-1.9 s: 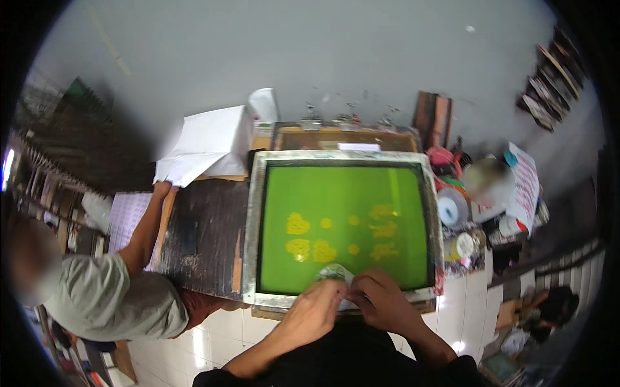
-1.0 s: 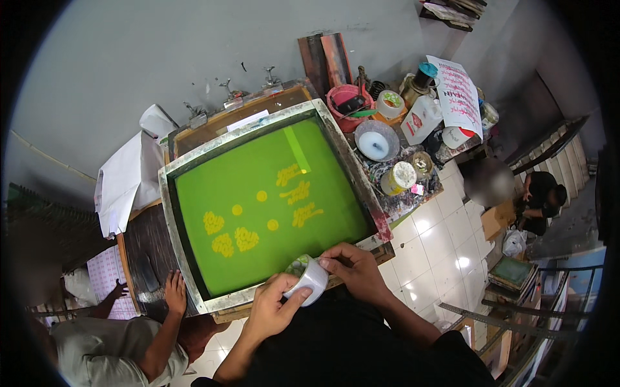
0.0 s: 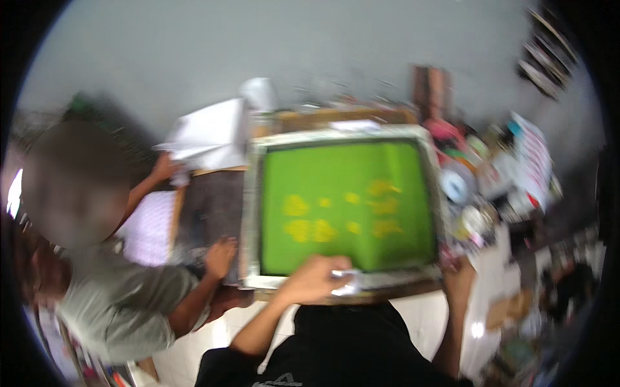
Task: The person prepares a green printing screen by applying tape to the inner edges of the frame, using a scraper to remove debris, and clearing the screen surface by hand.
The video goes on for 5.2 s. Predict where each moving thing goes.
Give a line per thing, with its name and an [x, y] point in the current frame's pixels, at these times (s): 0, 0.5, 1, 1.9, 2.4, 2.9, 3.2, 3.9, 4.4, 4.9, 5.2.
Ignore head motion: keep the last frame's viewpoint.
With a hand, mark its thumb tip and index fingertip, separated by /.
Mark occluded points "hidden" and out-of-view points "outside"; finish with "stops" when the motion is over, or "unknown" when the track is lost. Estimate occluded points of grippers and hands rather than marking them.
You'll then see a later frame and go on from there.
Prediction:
roll of clear tape: [345, 282] [357, 279] [360, 277] [359, 276] [361, 276] [355, 285] [343, 285] [339, 284] [264, 280] [240, 278] [243, 282]
strip of clear tape: [399, 273] [420, 267] [425, 267] [430, 264] [407, 269] [407, 276] [397, 277] [393, 277] [367, 282] [347, 281] [353, 281]
left hand: [352, 280]/[347, 277] [358, 278]/[357, 270] [363, 276]/[361, 268] [366, 278]/[364, 271] [364, 278]/[366, 266] [358, 282]/[362, 270] [349, 285]/[343, 279] [346, 282]/[337, 280] [263, 277]/[260, 275] [243, 278]/[242, 269] [245, 281]/[240, 276]
right hand: [444, 260]/[449, 260] [454, 251]/[453, 255] [457, 251]/[456, 250] [459, 248]/[459, 246] [243, 198]/[223, 166] [420, 212]/[421, 191] [452, 261]/[453, 258] [444, 255]/[443, 254] [452, 256]/[449, 252] [438, 249]/[450, 247] [448, 244]/[455, 241]

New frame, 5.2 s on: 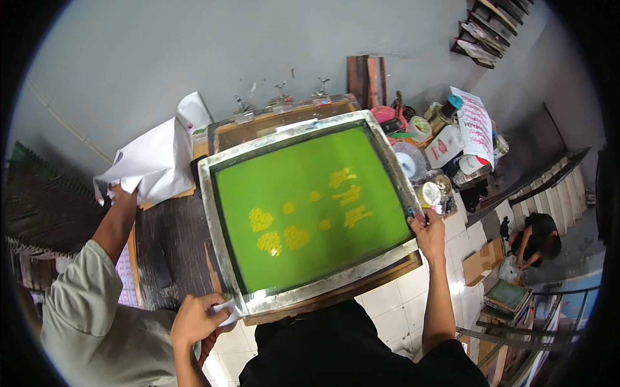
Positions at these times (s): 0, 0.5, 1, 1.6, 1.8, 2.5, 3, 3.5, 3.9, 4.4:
roll of clear tape: [226, 313] [228, 317] [229, 313] [237, 309] [238, 311] [234, 311] [227, 314] [227, 314] [250, 306] [258, 306]
red utility knife: hidden hidden [402, 114] [389, 197] [339, 259] [283, 317] [321, 316] [313, 326] [290, 326] [276, 322]
strip of clear tape: [331, 279] [342, 275] [345, 275] [333, 280] [326, 284] [326, 279] [332, 282] [332, 282] [338, 279] [338, 278]
left hand: [228, 312]/[221, 307] [239, 315]/[231, 307] [239, 316]/[232, 303] [245, 316]/[237, 300] [249, 320]/[239, 300] [247, 324]/[231, 286] [135, 329]/[130, 331] [203, 326]/[193, 289] [250, 326]/[245, 298] [255, 320]/[244, 303]
right hand: [413, 219]/[419, 214] [424, 172]/[429, 172] [404, 101]/[409, 104] [396, 181]/[389, 163] [340, 263]/[331, 234] [287, 330]/[288, 312] [315, 314]/[315, 305] [307, 331]/[310, 321] [290, 339]/[297, 321] [278, 342]/[282, 324]

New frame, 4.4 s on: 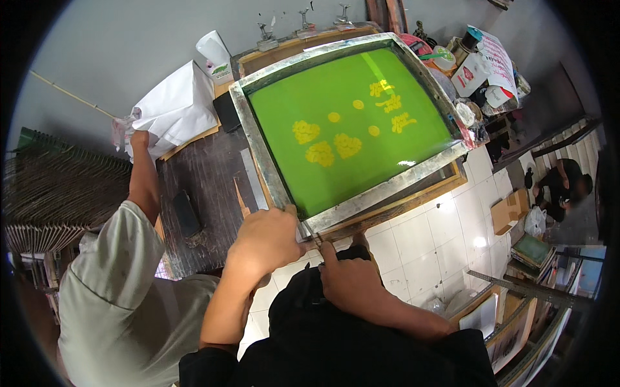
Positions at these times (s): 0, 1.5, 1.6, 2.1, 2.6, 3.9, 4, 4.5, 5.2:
roll of clear tape: [300, 230] [344, 186] [362, 178] [416, 127] [412, 127] [267, 194] [278, 198] [281, 201] [290, 199]
red utility knife: [323, 248] [381, 145] [389, 141] [460, 108] [455, 116] [459, 109] [460, 109] [320, 213] [310, 216]
strip of clear tape: hidden hidden hidden [439, 122] [434, 124] [377, 155] [375, 157] [371, 157] [376, 158]
left hand: [299, 244]/[285, 226] [358, 198]/[344, 160] [377, 188]/[364, 150] [424, 134]/[415, 108] [415, 131]/[412, 115] [265, 194]/[273, 177] [273, 205]/[269, 187] [283, 214]/[275, 190] [289, 209]/[276, 195]
right hand: [325, 272]/[329, 251] [368, 169]/[366, 170] [380, 161]/[380, 167] [450, 118]/[451, 122] [445, 119]/[450, 118] [449, 113]/[451, 119] [452, 113]/[458, 113] [326, 230]/[326, 200] [316, 237]/[315, 209]

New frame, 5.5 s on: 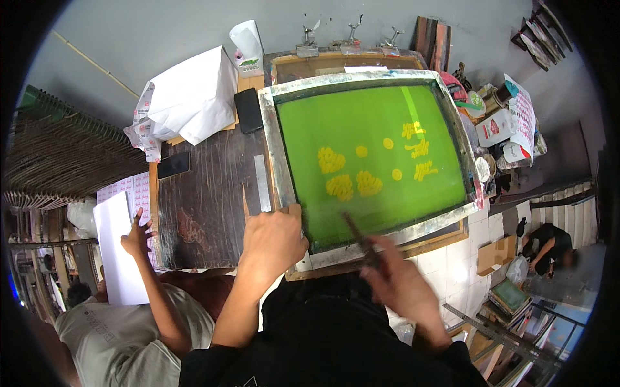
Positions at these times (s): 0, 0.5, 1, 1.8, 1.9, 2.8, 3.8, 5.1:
red utility knife: [367, 248] [342, 52] [348, 65] stops
strip of clear tape: [397, 204] [387, 206] [383, 208] [491, 210] [486, 202] [446, 200] [395, 99] [475, 127]
left hand: [298, 240]/[287, 221] [296, 246]/[291, 222] [292, 248]/[291, 223] [349, 196]/[351, 167] [360, 197]/[346, 164] [381, 285]/[377, 270] [301, 114]/[306, 111] [390, 153]/[390, 147]
right hand: [366, 267]/[370, 235] [347, 61]/[341, 49] [323, 145]/[324, 141] [495, 205]/[499, 195] [487, 203]/[485, 193] [472, 166]/[465, 162] [462, 80]/[466, 79] [556, 98]/[564, 97]

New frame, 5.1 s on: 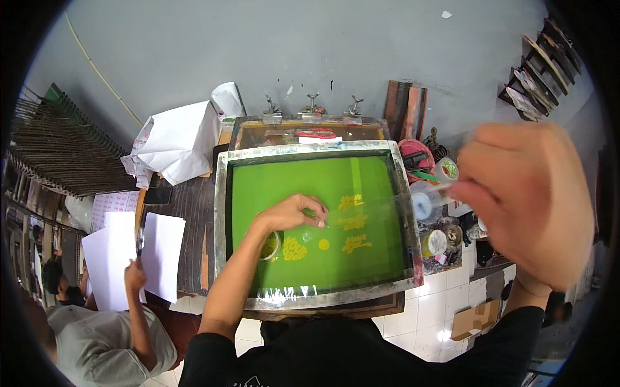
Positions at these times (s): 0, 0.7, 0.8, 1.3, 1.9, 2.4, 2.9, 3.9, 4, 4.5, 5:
strip of clear tape: [386, 210] [323, 155] [314, 157] [310, 156] [310, 157] [310, 158] [310, 159] [307, 160] [309, 159] stops
left hand: [321, 224]/[324, 218] [214, 176]/[214, 171] [215, 178]/[215, 173] [230, 167]/[228, 165] [228, 165]/[226, 167] [230, 171]/[229, 171] [230, 172]/[230, 171] [285, 177]/[287, 171] [281, 173]/[283, 168] [244, 174]/[240, 168] [251, 168]/[234, 146]
right hand: [471, 177]/[485, 173] [430, 150]/[430, 139] [413, 152]/[414, 146] [391, 151]/[393, 150] [391, 154]/[393, 152] [389, 157]/[390, 157] [387, 160]/[388, 161] [299, 182]/[296, 168] [308, 180]/[305, 167] [379, 170]/[387, 162] [274, 196]/[269, 180]

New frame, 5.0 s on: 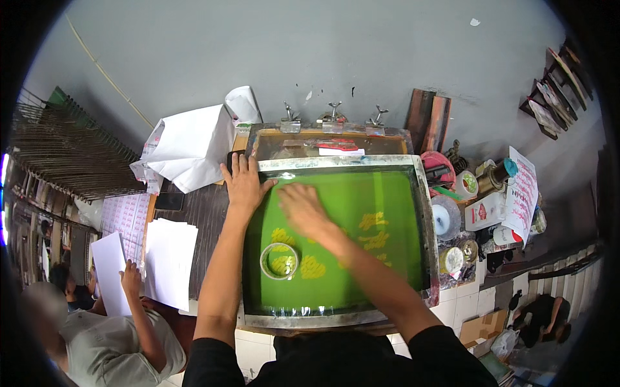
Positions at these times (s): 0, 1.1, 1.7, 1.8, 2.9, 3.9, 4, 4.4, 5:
left hand: [267, 180]/[249, 156] [251, 301]/[246, 291] [247, 312]/[248, 308] [248, 313]/[248, 310] [243, 319]/[243, 315] [243, 315]/[242, 311] [245, 315]/[244, 311] [247, 310]/[246, 308] [248, 305]/[247, 305]
right hand: [290, 210]/[286, 193] [431, 280]/[427, 277] [436, 293]/[433, 290] [437, 297]/[435, 294] [434, 309]/[434, 306] [432, 295]/[433, 290] [432, 295]/[433, 290] [428, 290]/[428, 289] [425, 289]/[425, 288]

